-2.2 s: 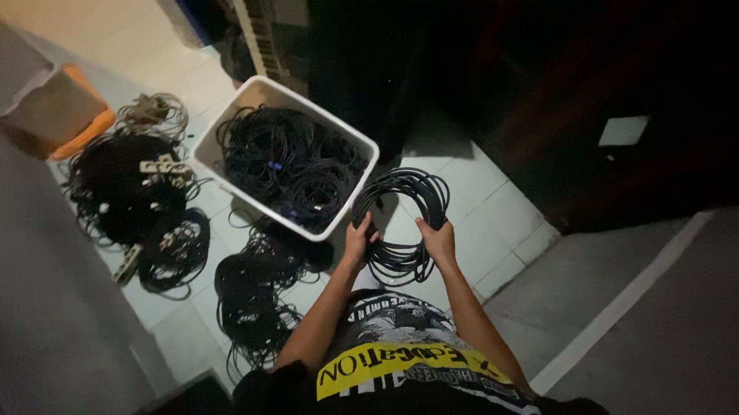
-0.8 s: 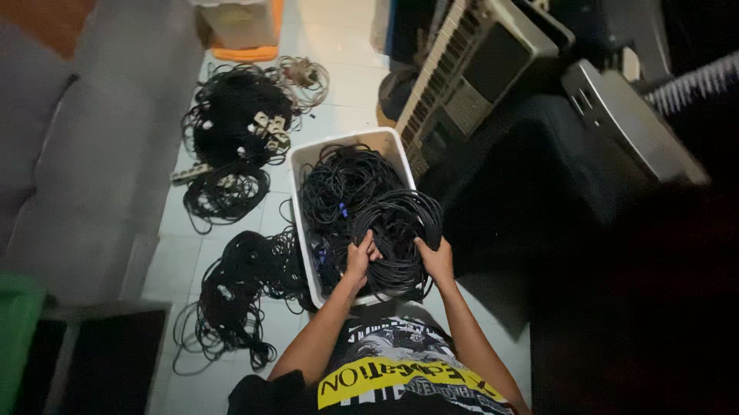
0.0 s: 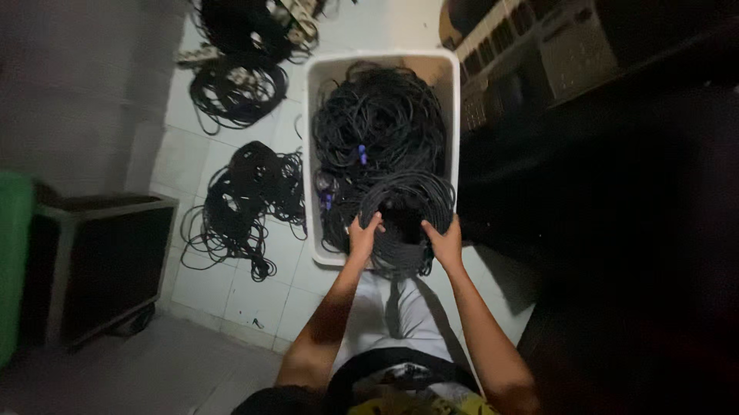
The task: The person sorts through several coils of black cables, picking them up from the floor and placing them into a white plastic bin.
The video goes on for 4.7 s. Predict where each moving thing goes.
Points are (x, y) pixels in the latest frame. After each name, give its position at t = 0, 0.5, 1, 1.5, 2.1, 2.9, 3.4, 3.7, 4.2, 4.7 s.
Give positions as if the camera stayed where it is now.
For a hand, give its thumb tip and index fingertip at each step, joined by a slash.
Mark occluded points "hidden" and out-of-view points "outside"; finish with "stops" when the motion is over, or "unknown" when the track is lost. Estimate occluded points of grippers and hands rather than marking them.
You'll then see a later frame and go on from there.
coil of thick black cable: (403, 221) (423, 188) (422, 188) (418, 194) (414, 199) (413, 203) (408, 204) stops
left hand: (379, 212)/(378, 214) (404, 192)/(400, 189) (421, 203)/(401, 186) (423, 200)/(406, 178) (423, 197)/(411, 178) (413, 213)/(405, 195) (412, 216)/(404, 195) (389, 214)/(381, 201) (372, 224)/(355, 214) (371, 220)/(356, 208)
right hand: (424, 221)/(438, 212) (439, 192)/(449, 185) (434, 199)/(448, 185) (431, 207)/(444, 192) (430, 215)/(439, 212) (410, 196)/(422, 179) (406, 198)/(421, 181) (389, 210)/(394, 191) (368, 221)/(365, 205) (368, 223)/(368, 203)

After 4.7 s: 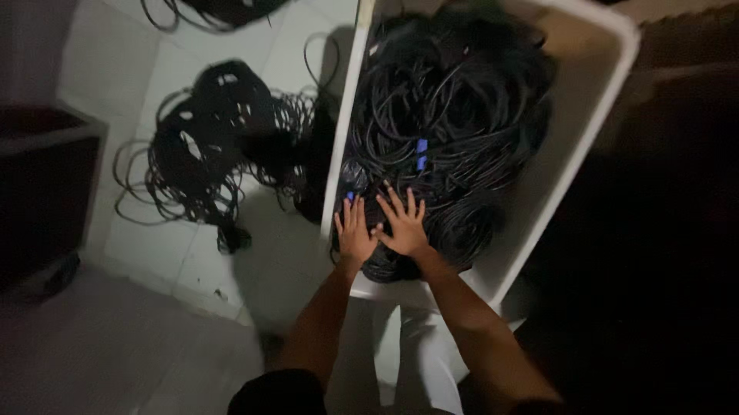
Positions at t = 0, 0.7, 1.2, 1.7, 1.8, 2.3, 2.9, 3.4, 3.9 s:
left hand: (378, 225)/(359, 200) (318, 383)/(308, 343) outside outside outside outside outside outside outside
right hand: (373, 231)/(380, 198) (334, 392)/(365, 334) outside outside outside outside outside outside outside

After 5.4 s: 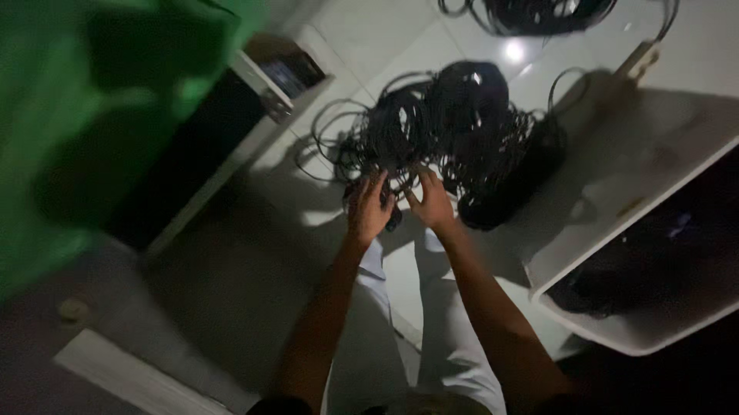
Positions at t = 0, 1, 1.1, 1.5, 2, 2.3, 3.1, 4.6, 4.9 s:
black cable coil with metal connectors: (398, 127) (395, 162) (393, 163) (387, 185) (386, 214) (402, 239) (460, 365) (440, 414) outside
left hand: (393, 196)/(384, 170) (391, 195)/(374, 173) (390, 191)/(369, 173) (389, 190)/(371, 180) (392, 223)/(386, 219) (404, 252)/(392, 253) (455, 407)/(447, 384) outside/(501, 400) outside/(495, 410)
right hand: (407, 190)/(416, 166) (389, 193)/(397, 171) (386, 195)/(392, 174) (369, 224)/(371, 218) (389, 245)/(394, 230) (410, 267)/(425, 241) outside/(478, 403) outside outside

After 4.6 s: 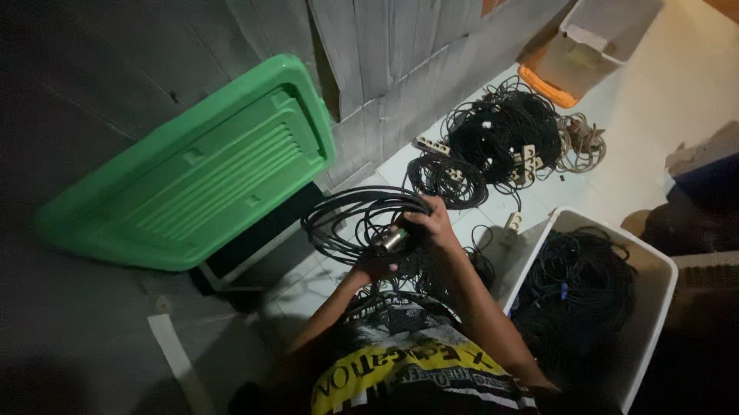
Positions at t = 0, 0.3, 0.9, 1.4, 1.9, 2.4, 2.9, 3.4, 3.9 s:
black cable coil with metal connectors: (367, 225) (367, 222) (393, 215) (389, 222) (394, 223) (401, 218) (399, 237) (389, 242) (400, 234)
left hand: (400, 267)/(400, 235) (394, 255)/(396, 234) (377, 249)/(377, 238) (369, 262)/(363, 232) (390, 243)/(384, 214) (400, 243)/(400, 228) (373, 241)/(370, 231) (387, 245)/(385, 224) (379, 249)/(374, 231)
right hand: (410, 216)/(407, 212) (418, 215)/(412, 207) (419, 208)/(419, 210) (419, 215)/(418, 212) (419, 223)/(419, 221) (426, 214)/(425, 214) (433, 242)/(434, 218) (405, 245)/(400, 233) (416, 226)/(415, 220)

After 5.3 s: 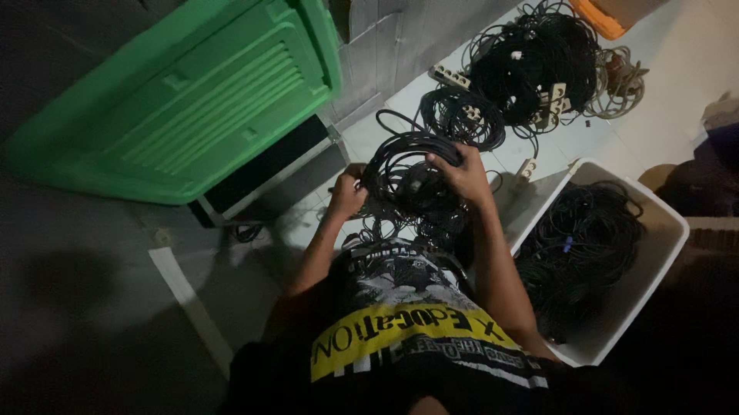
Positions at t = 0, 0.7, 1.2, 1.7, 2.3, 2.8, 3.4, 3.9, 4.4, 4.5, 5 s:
black cable coil with metal connectors: (412, 173) (405, 156) (401, 177) (404, 178) (401, 172) (415, 166) (394, 165) (396, 161) (420, 151) (417, 154) (404, 164)
left hand: (366, 184)/(370, 172) (408, 183)/(375, 133) (385, 185)/(375, 156) (392, 176)/(377, 150) (381, 202)/(382, 202) (375, 197)/(372, 203) (358, 147)/(376, 161) (387, 161)/(395, 160) (383, 215)/(383, 201) (380, 222)/(383, 209) (388, 227)/(385, 214)
right hand: (428, 157)/(430, 153) (419, 147)/(423, 158) (407, 184)/(410, 183) (414, 181)/(416, 184) (429, 168)/(434, 178) (431, 162)/(437, 170) (406, 181)/(409, 174) (404, 192)/(407, 176) (439, 173)/(434, 165) (439, 178)/(433, 170) (439, 190)/(428, 178)

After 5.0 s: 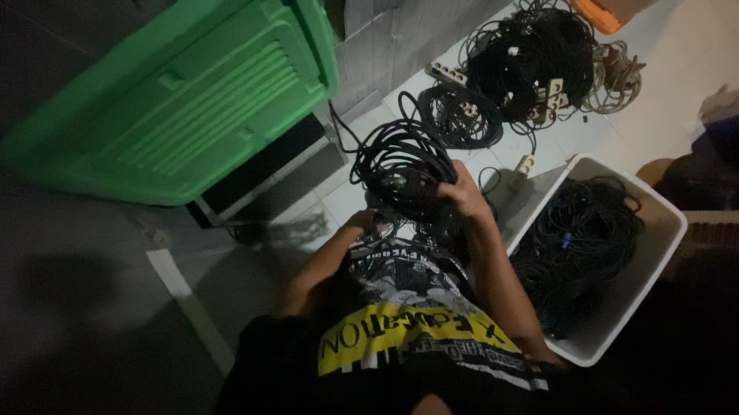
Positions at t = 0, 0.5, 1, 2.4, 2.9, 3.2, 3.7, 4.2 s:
black cable coil with metal connectors: (404, 165) (409, 174) (408, 178) (403, 170) (401, 233) (405, 257) (439, 323) (495, 413)
left hand: (390, 228)/(387, 214) (383, 217)/(379, 217) (394, 215)/(398, 196) (401, 209)/(379, 164) (398, 243)/(404, 204) (400, 255)/(407, 234) (428, 315)/(446, 303) (489, 402)/(514, 395)
right hand: (440, 192)/(428, 181) (433, 190)/(429, 178) (420, 197)/(419, 188) (401, 191)/(403, 175) (416, 258)/(406, 239) (417, 284)/(415, 268) (442, 341)/(455, 325) outside

